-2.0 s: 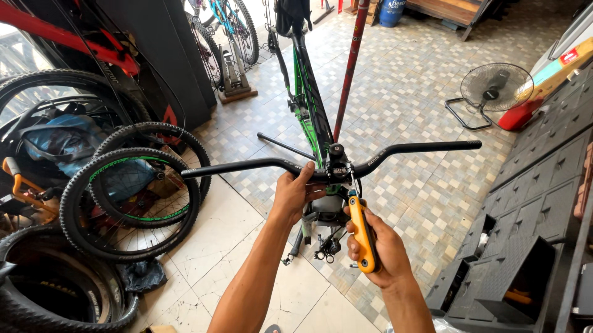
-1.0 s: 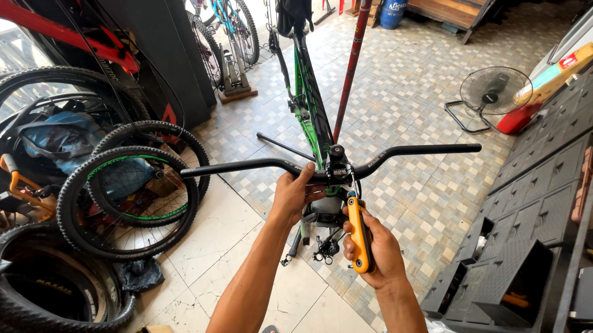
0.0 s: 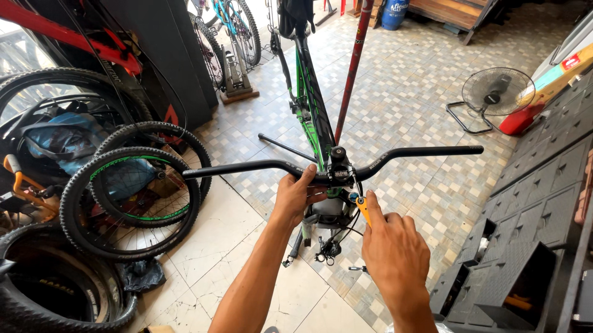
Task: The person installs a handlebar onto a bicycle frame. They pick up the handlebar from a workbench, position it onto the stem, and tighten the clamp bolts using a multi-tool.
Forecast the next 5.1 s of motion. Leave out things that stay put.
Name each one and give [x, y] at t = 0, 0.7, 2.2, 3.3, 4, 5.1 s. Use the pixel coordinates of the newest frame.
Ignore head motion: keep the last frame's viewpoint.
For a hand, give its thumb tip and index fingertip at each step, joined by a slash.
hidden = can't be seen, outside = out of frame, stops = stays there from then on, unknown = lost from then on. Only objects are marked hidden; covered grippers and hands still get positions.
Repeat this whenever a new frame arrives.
yellow folding multi-tool: [365, 213] [349, 230] [334, 247] [340, 244] [334, 245] [343, 249]
right hand: [366, 228]/[373, 192] [343, 237]/[354, 210] [343, 225]/[325, 225] [342, 221]/[331, 222] [343, 218]/[322, 218] [352, 224]/[329, 220]

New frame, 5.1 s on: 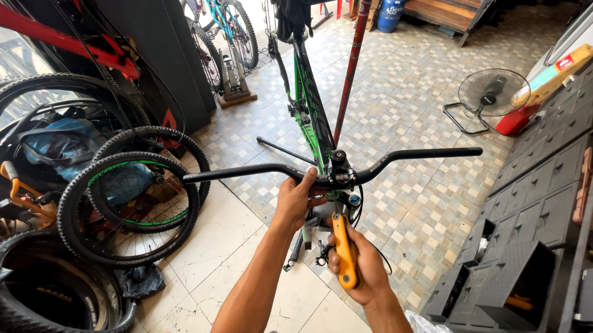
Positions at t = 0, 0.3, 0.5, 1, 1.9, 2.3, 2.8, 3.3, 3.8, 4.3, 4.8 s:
yellow folding multi-tool: [344, 251] [364, 249] [361, 249] [364, 247] [366, 245] [365, 242] [370, 242] [358, 241] [364, 238] [367, 241] [359, 241]
right hand: [352, 225]/[330, 222] [370, 225]/[356, 225] [367, 226]/[352, 224] [365, 225]/[355, 222] [369, 220]/[353, 226] [369, 218]/[355, 220] [382, 214]/[359, 219] [367, 219]/[350, 220] [366, 219]/[354, 218] [376, 216]/[360, 217] [369, 222]/[350, 217]

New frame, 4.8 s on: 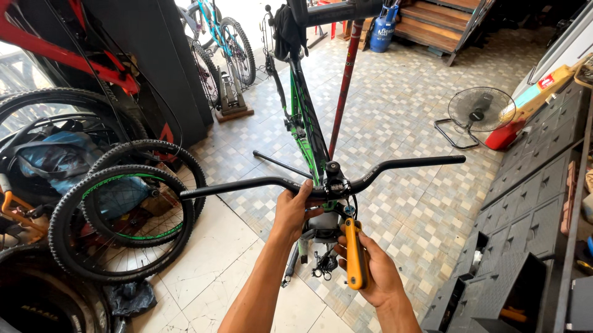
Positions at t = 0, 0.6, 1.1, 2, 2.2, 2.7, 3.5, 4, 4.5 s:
right hand: [364, 234]/[346, 230] [357, 233]/[347, 228] [353, 233]/[359, 225] [347, 234]/[346, 230] [355, 233]/[343, 226] [369, 225]/[352, 228] [361, 232]/[341, 228] [355, 235]/[351, 236] [367, 231]/[344, 231]

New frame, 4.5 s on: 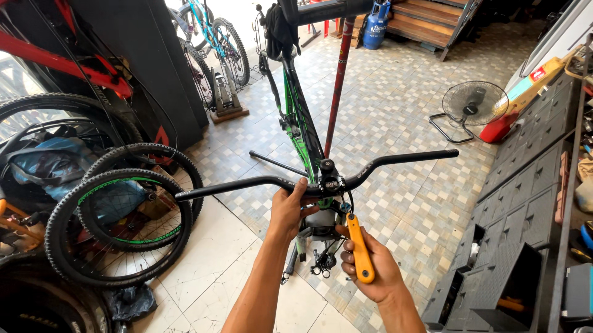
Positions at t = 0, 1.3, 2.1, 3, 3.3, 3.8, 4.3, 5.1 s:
yellow folding multi-tool: [359, 249] [354, 252] [358, 250] [353, 265] [342, 259] [341, 258] [340, 240] [344, 238]
right hand: [364, 229]/[341, 230] [351, 233]/[337, 231] [366, 228]/[345, 224] [359, 245]/[346, 236] [337, 243]/[336, 231] stops

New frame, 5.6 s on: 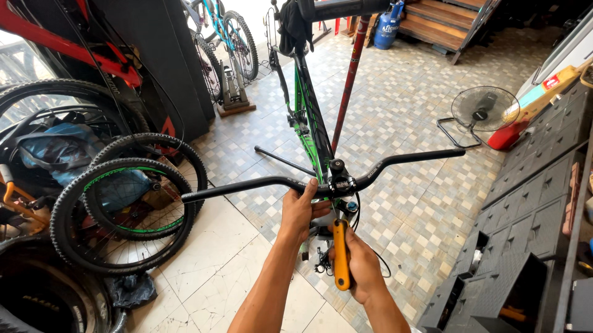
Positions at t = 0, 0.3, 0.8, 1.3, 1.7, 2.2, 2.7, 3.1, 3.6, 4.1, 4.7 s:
right hand: [351, 229]/[331, 230] [342, 232]/[339, 231] [351, 228]/[331, 232] [348, 227]/[332, 228] [344, 233]/[345, 227] [335, 233]/[338, 229] [346, 230]/[323, 231] [332, 237]/[336, 226] [347, 226]/[335, 224] [335, 235]/[340, 226] [344, 228]/[331, 228]

